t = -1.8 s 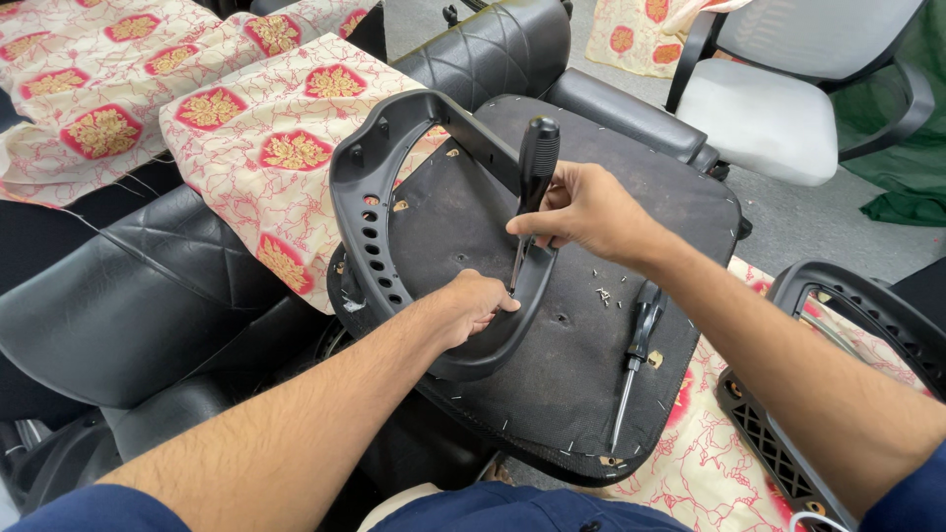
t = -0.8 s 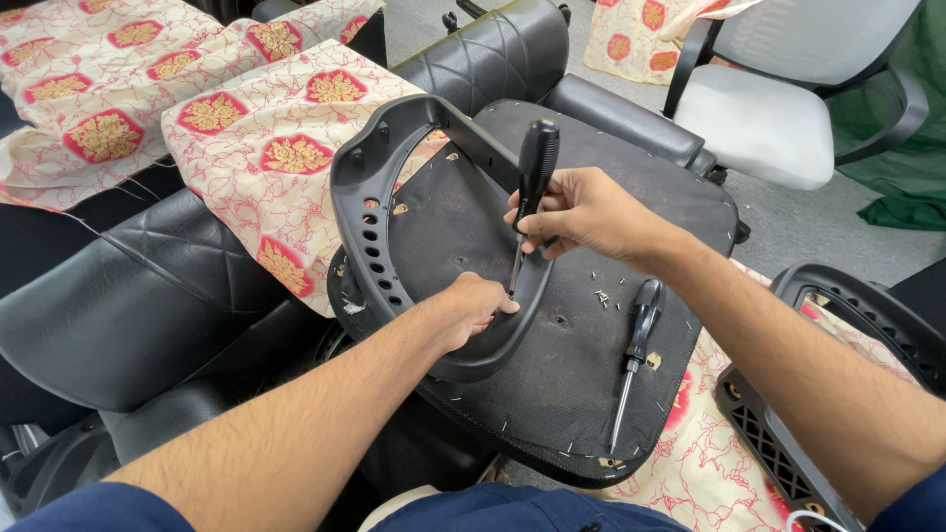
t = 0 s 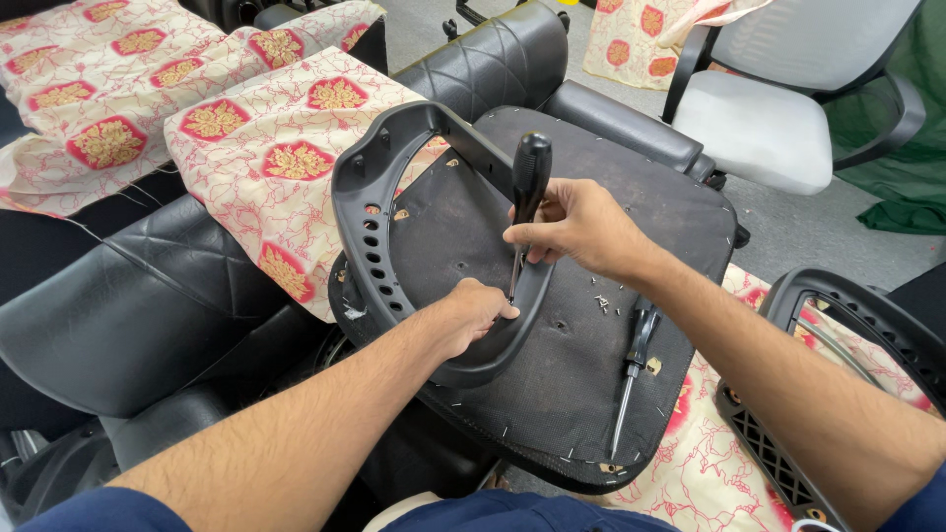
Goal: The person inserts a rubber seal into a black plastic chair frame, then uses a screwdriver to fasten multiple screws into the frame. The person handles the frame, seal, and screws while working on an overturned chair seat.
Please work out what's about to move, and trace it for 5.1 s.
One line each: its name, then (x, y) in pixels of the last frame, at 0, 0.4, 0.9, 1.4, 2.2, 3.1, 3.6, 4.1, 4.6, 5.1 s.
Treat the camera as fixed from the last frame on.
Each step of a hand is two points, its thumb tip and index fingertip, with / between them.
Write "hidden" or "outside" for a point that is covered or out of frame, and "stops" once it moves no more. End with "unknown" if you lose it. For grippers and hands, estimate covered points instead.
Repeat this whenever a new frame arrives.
black-handled screwdriver: (525, 205) (528, 204) (530, 205) (532, 204) (542, 205) (540, 203) (542, 211) (548, 220) (550, 223) (656, 204)
left hand: (516, 308)/(505, 312) (514, 310)/(497, 308) (514, 310)/(499, 310) (514, 309)/(511, 317) (538, 328)/(520, 319) (539, 329)/(522, 323) (542, 329)/(522, 325) (541, 332)/(524, 330) (538, 342)/(515, 325) (477, 366)/(469, 342)
right hand: (512, 235)/(516, 223) (518, 235)/(517, 224) (525, 236)/(515, 224) (526, 234)/(520, 220) (531, 230)/(523, 219) (523, 232)/(524, 220) (529, 234)/(522, 219) (532, 237)/(525, 221) (529, 237)/(532, 221) (641, 196)/(643, 206)

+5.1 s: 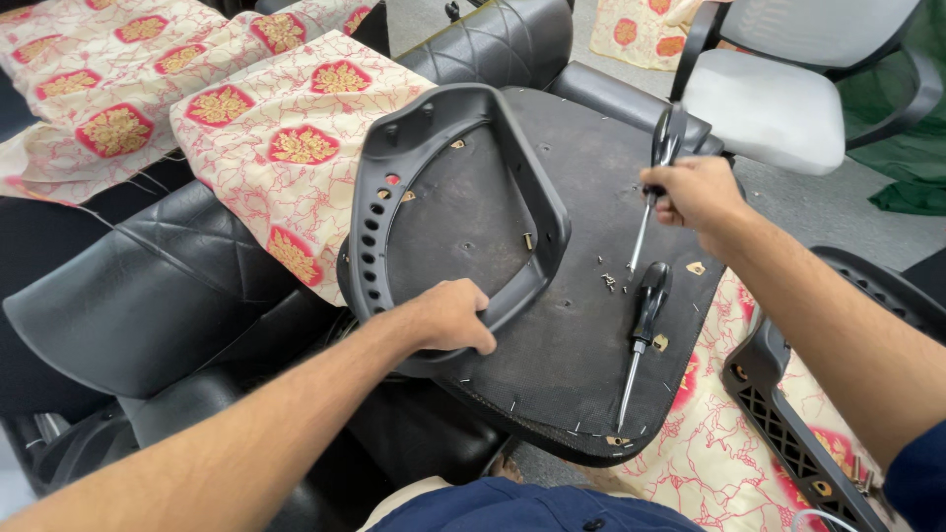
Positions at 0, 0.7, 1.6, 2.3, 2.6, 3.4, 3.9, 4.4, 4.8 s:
black plastic chair armrest frame: (458, 222) (437, 216) (429, 217) stops
black-handled screwdriver: (656, 177) (612, 214) (584, 227) (584, 227) (584, 227) (604, 214) (608, 201) (539, 144) (509, 172)
left hand: (478, 348)/(471, 325) (498, 285)/(493, 287) (493, 285)/(482, 292) (493, 288)/(492, 292) (494, 289)/(489, 291) (496, 285)/(490, 294) (496, 285)/(492, 294) (496, 286)/(480, 292) (494, 285)/(481, 295)
right hand: (644, 176)/(645, 187) (608, 231)/(623, 218) (552, 211)/(552, 212) (504, 287)/(508, 278) (507, 285)/(509, 276) (601, 216)/(623, 199) (606, 193)/(609, 204) (547, 150)/(554, 146) (524, 185)/(534, 176)

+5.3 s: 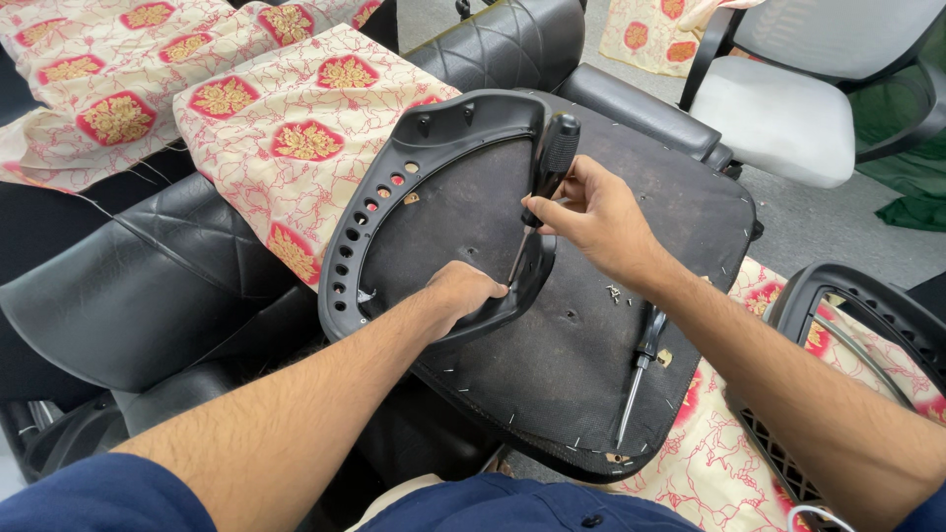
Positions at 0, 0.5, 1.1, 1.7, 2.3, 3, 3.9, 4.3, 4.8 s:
black-handled screwdriver: (540, 195) (546, 201) (549, 211) (540, 211) (552, 211) (545, 205) (547, 210) stops
right hand: (534, 202)/(539, 186) (533, 225)/(538, 208) (529, 243)/(537, 234) (526, 242)/(531, 226) (528, 236)/(541, 232) (539, 237)/(531, 216) (534, 241)/(543, 230) (536, 245)/(534, 229) (545, 248)/(534, 229)

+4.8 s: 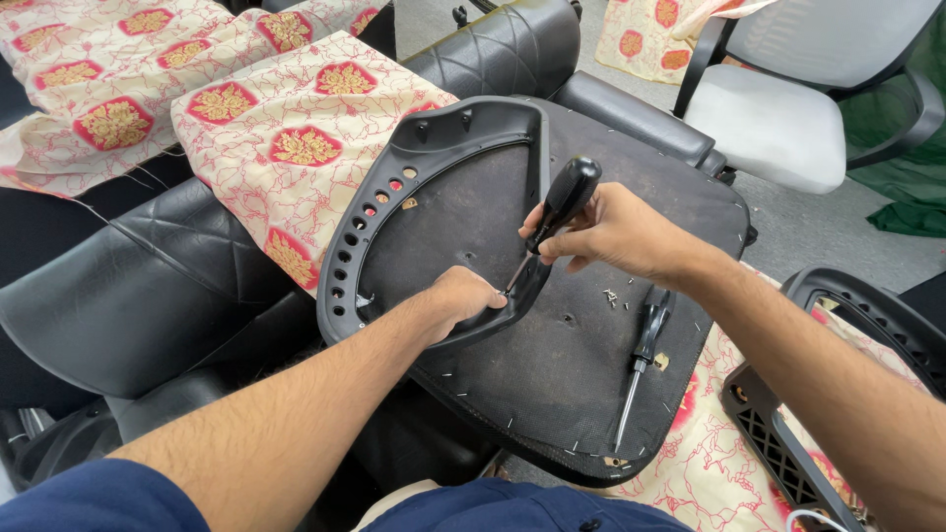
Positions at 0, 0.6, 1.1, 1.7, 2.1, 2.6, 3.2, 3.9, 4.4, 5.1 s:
black-handled screwdriver: (551, 220) (549, 216) (552, 216) (553, 213) (566, 216) (577, 212) (556, 217) (558, 215) (665, 116) (707, 286)
right hand: (543, 251)/(532, 233) (541, 247)/(527, 225) (530, 244)/(546, 233) (535, 248)/(541, 235) (536, 249)/(533, 231) (535, 245)/(559, 240) (534, 250)/(535, 233) (535, 247)/(531, 228) (640, 135)/(642, 142) (651, 301)/(686, 320)

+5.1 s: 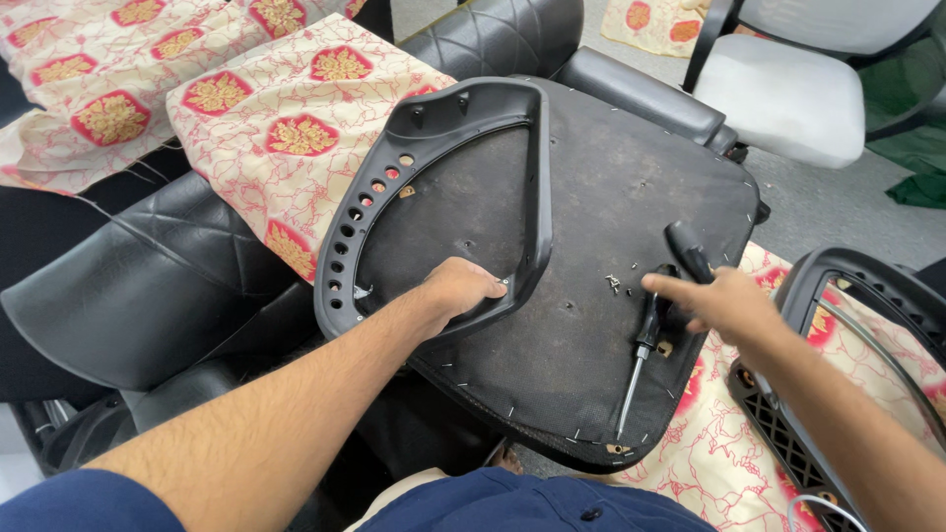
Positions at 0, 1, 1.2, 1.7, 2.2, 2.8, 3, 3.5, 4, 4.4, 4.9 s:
black plastic chair armrest frame: (436, 211) (440, 211) (439, 211) (437, 210) (439, 214) (466, 230) (468, 231) (479, 223) (495, 229) (500, 228) (503, 232)
black-handled screwdriver: (704, 276) (731, 299) (679, 257) (659, 253) stops
black-handled screwdriver: (646, 343) (691, 391) stops
left hand: (500, 289)/(500, 292) (502, 288)/(503, 293) (503, 288)/(504, 293) (507, 300)/(500, 292) (510, 319)/(505, 286) (418, 245)/(390, 194) (403, 245)/(355, 202) (413, 255)/(363, 231) (433, 272)/(390, 251) (437, 278)/(395, 263) (432, 276)/(430, 282)
right hand: (655, 286)/(691, 305) (710, 280)/(724, 310) (662, 254)/(683, 265) (639, 267)/(640, 254) (632, 258)/(637, 258) (585, 220)/(585, 231) (574, 230)/(576, 240) (582, 192)/(586, 201) (569, 208)/(572, 208) (473, 306)/(478, 307) (468, 314)/(475, 322)

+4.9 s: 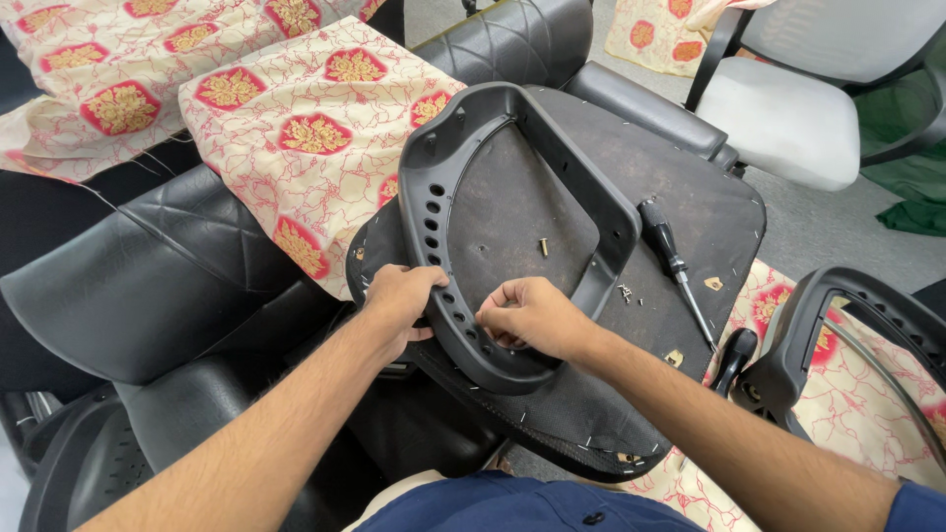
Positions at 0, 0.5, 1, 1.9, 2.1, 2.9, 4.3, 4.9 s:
black plastic chair armrest frame: (514, 236) (520, 232) (524, 231) (524, 250) stops
black-handled screwdriver: (673, 260) (673, 260) (673, 260) (673, 260) (673, 260) (673, 260) (673, 260) (703, 213)
left hand: (444, 277)/(440, 284) (457, 278)/(455, 287) (468, 278)/(422, 262) (466, 282)/(437, 285) (466, 285)/(433, 284) (462, 290)/(418, 278) (463, 295)/(474, 284) (466, 303)/(475, 294)
right hand: (479, 316)/(485, 324) (505, 297)/(507, 305) (520, 299)/(524, 308) (478, 297)/(489, 299) (478, 301)/(491, 302) (478, 303)/(480, 312) (663, 205)/(658, 203) (692, 203)/(688, 211)

